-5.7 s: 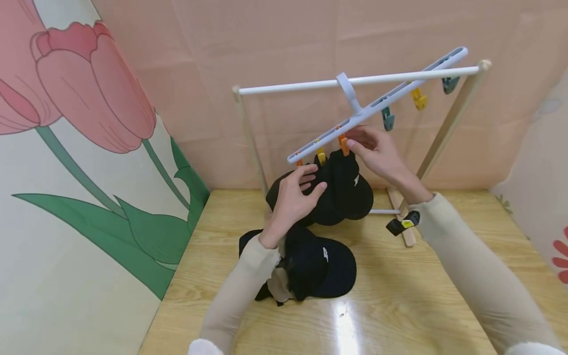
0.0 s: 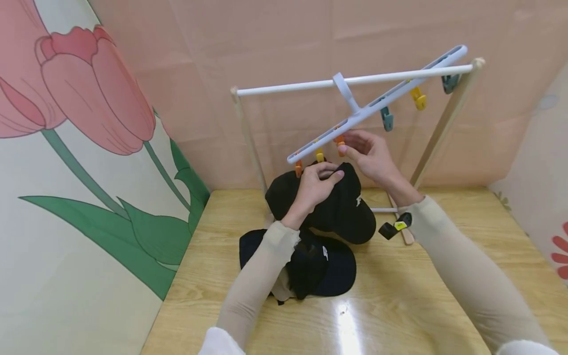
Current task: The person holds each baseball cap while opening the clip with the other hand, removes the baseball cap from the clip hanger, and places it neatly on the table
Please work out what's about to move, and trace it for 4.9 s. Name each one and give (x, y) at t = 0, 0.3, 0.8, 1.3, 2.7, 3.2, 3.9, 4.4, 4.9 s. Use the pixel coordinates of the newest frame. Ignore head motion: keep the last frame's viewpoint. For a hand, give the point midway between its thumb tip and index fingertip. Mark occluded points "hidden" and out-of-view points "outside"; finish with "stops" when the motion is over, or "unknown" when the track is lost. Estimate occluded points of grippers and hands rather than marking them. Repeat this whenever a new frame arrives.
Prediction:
black baseball cap with white emblem: hidden (353, 204) (356, 204) (359, 202) (362, 204) (363, 204) (365, 206) (370, 208) (374, 209)

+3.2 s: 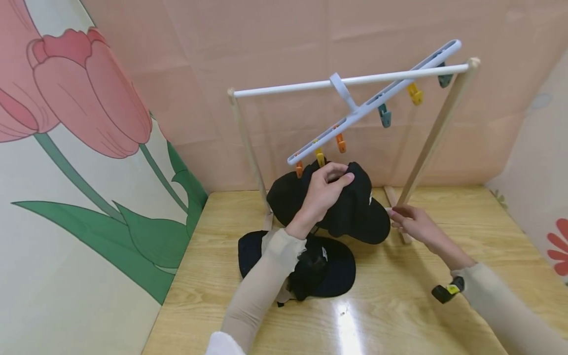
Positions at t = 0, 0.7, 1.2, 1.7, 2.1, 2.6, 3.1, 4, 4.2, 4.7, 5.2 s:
black baseball cap with white emblem: (362, 204) (363, 206) (368, 208) (372, 208) (377, 214) (379, 219) (378, 223) (370, 232) (368, 235) (361, 239) (358, 240)
left hand: (363, 172) (367, 174) (366, 175) (364, 179) (365, 184) (363, 191) (358, 193) (352, 203) (349, 206) (341, 210) (336, 213)
right hand: (402, 209) (400, 215) (409, 214) (414, 211) (420, 211) (424, 213) (424, 214) (418, 225) (414, 226) (409, 230) (406, 230)

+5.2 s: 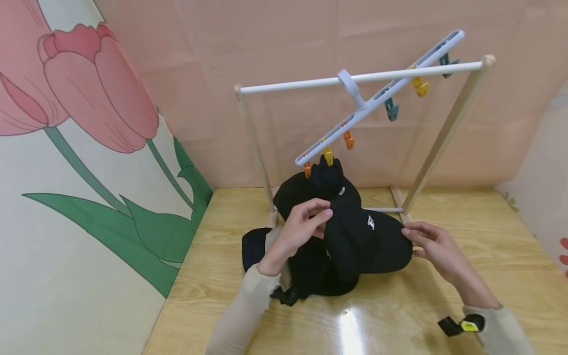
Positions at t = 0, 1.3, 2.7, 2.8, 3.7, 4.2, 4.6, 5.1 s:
black baseball cap with white emblem: (364, 239) (350, 244) (342, 247) (342, 247) (342, 250) (340, 251) (338, 251) (337, 255)
left hand: (342, 210) (330, 219) (320, 224) (319, 225) (319, 232) (317, 233) (316, 234) (316, 240)
right hand: (412, 229) (396, 233) (386, 233) (386, 233) (385, 239) (383, 241) (381, 242) (380, 246)

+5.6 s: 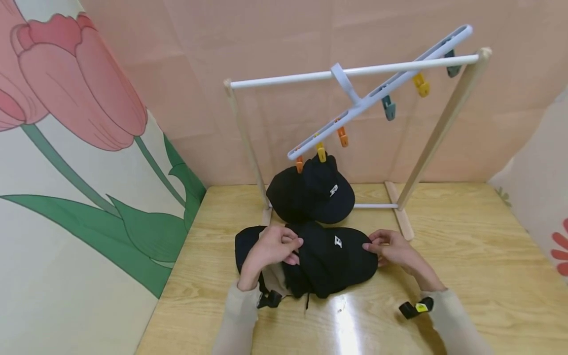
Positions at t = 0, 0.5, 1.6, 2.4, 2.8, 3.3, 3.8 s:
left hand: (312, 245) (313, 249) (311, 248) (308, 213) (307, 200) (308, 189) (310, 182)
right hand: (376, 245) (377, 249) (379, 257) (367, 220) (361, 201) (349, 175) (339, 157)

